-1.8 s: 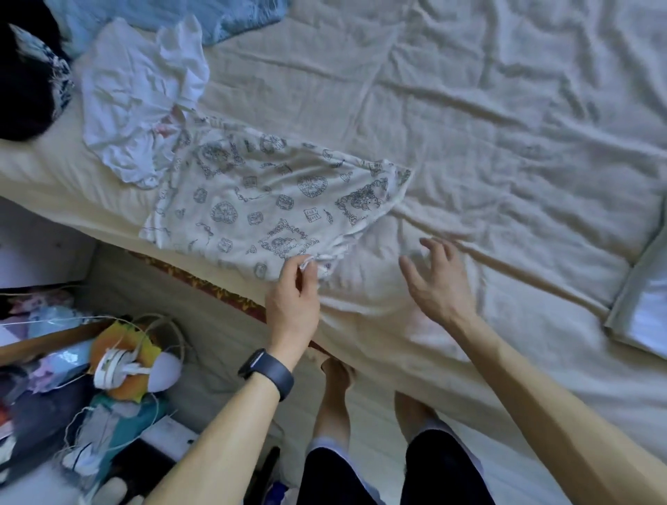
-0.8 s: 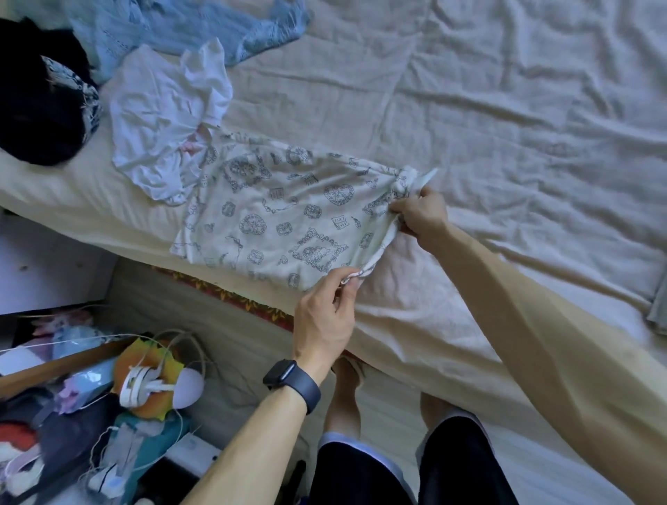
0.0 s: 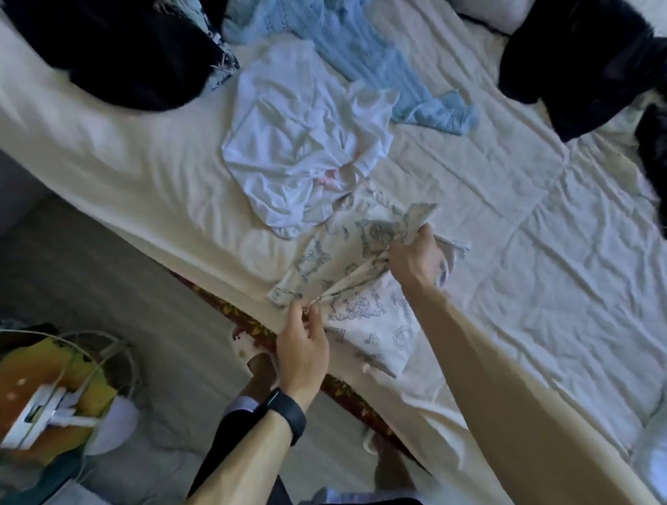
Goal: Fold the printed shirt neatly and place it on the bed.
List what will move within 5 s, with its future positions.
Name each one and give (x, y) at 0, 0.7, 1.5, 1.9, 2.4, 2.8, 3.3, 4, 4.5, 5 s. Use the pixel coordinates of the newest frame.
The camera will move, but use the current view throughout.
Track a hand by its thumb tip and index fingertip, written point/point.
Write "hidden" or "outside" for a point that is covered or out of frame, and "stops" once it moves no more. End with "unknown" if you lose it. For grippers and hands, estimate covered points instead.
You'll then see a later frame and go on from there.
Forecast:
cream printed shirt: (363, 286) (341, 275) (363, 265) (362, 287) (369, 301) (370, 298) (370, 289) (357, 322) (336, 375) (351, 324)
left hand: (314, 304)/(317, 302) (269, 283)/(273, 289) (295, 284)/(294, 285) (286, 312)/(277, 298) (458, 261)/(439, 246) (445, 272)/(444, 251) (380, 318)/(409, 303) (277, 335)/(272, 325) (252, 374)/(262, 350) (332, 268)/(311, 278)
right hand: (402, 244)/(407, 235) (351, 184)/(364, 194) (371, 327)/(362, 336) (369, 358)/(369, 369) (369, 358)/(370, 358) (366, 357)/(369, 362) (373, 354)/(392, 358) (370, 402)/(362, 402) (361, 448)/(370, 439) (410, 337)/(403, 355)

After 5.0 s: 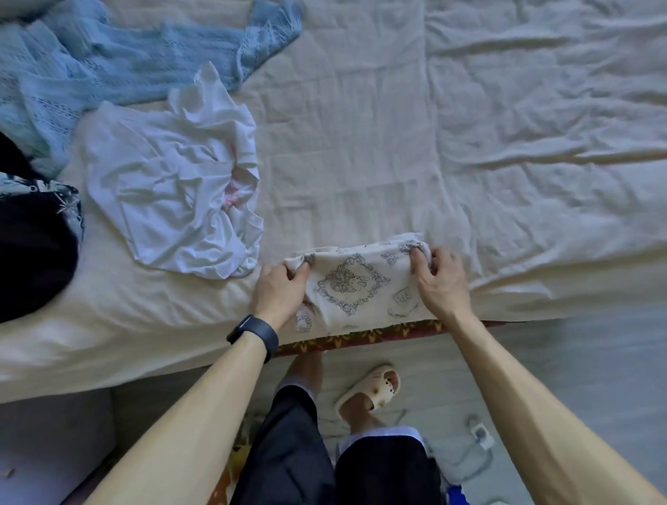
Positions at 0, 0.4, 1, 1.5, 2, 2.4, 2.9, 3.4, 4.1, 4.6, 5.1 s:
cream printed shirt: (360, 286) (361, 286) (409, 262) hidden hidden hidden hidden outside outside outside outside
left hand: (304, 260)/(298, 282) (313, 256)/(299, 271) (354, 216)/(347, 221) unknown
right hand: (415, 251)/(423, 269) (407, 236)/(417, 252) (524, 247)/(504, 254) unknown

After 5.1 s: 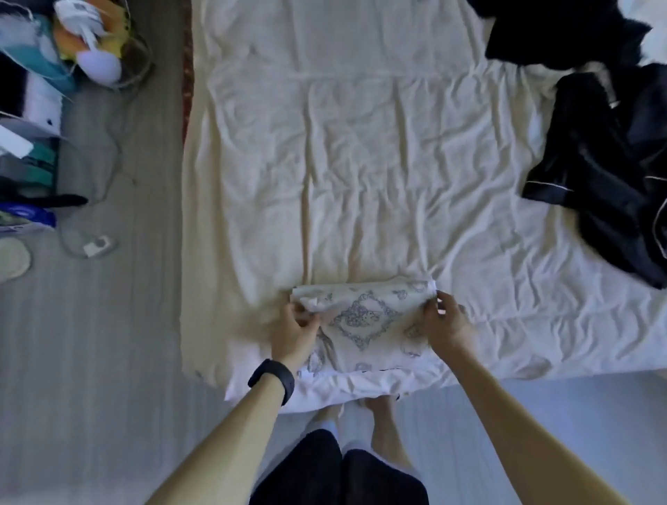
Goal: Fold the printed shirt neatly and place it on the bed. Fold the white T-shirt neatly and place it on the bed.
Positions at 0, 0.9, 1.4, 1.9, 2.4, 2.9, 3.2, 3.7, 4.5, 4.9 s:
left hand: (318, 310)/(308, 309) (364, 331)/(354, 295) (362, 328)/(360, 290) (314, 367)/(332, 319) unknown
right hand: (434, 300)/(433, 294) (390, 313)/(396, 287) (396, 318)/(403, 284) outside/(506, 439) unknown

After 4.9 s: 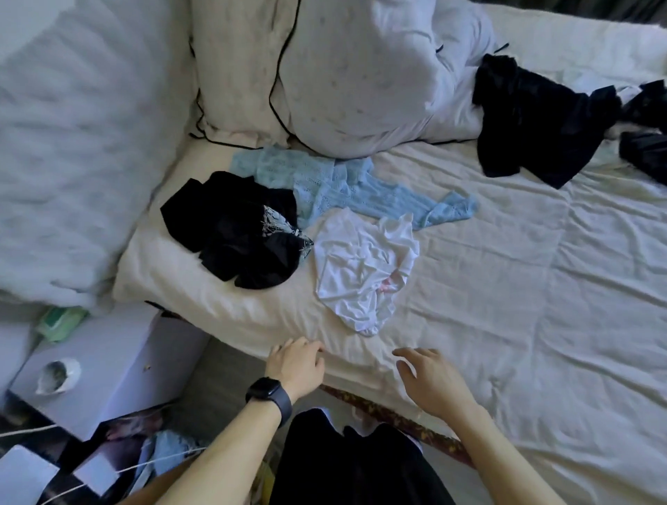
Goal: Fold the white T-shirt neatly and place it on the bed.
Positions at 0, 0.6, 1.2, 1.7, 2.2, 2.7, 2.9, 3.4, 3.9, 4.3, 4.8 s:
white T-shirt with red lettering: (365, 266) (365, 266) (359, 234) (455, 190) (530, 207) (584, 205) (562, 178) (598, 62) (616, 113) (484, 182) (452, 298)
left hand: (320, 354)/(323, 345) (310, 280)/(307, 259) (364, 264)/(374, 220) (502, 77)/(489, 96) outside (559, 53)/(547, 26) outside unknown
right hand: (400, 360)/(393, 349) (372, 280)/(383, 252) (371, 251)/(366, 239) (501, 257)/(525, 238) outside outside outside unknown

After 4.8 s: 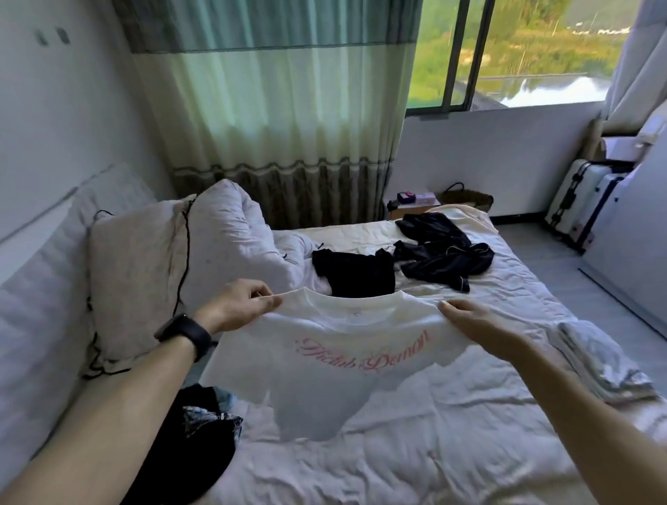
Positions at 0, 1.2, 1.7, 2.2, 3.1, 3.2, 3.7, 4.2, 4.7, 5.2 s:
white T-shirt with red lettering: (339, 359) (421, 492) (379, 396) (378, 422) (384, 448) (385, 449) (381, 442) (372, 439) (380, 462) (382, 454)
left hand: (283, 297)/(272, 306) (330, 432)/(297, 449) (322, 333)/(314, 338) (345, 476)/(330, 480) outside/(326, 500) (337, 462)/(324, 450) (316, 406)/(307, 410) (306, 406)/(288, 410) (367, 413)/(367, 393) (415, 393)/(412, 381)
right hand: (438, 304)/(433, 322) (515, 421)/(512, 423) (424, 323)/(426, 326) (435, 471)/(451, 476) (448, 503)/(456, 499) (432, 459)/(441, 453) (348, 381)/(350, 365) (323, 387)/(323, 379) (428, 397)/(444, 396) (442, 390)/(452, 395)

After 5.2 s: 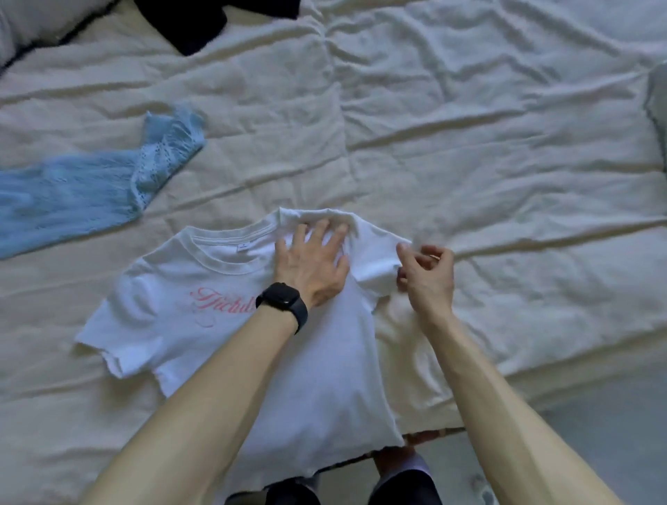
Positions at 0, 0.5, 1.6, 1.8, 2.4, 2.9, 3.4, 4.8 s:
white T-shirt with red lettering: (281, 349) (319, 339) (283, 363) (279, 359) (285, 352) (278, 343) (282, 352) (239, 349)
left hand: (343, 255)/(341, 225) (403, 221)/(403, 219) (297, 255)/(287, 239) (336, 230)/(313, 240) (340, 256)/(317, 255) (335, 308)/(304, 272) (315, 335)/(273, 297) (129, 343)/(115, 338)
right hand: (400, 246)/(417, 251) (404, 281)/(399, 303) (345, 326)/(349, 338) (356, 302)/(352, 317) (342, 319)/(340, 325) (342, 280)/(338, 271) (315, 279)/(323, 234) (80, 290)/(87, 282)

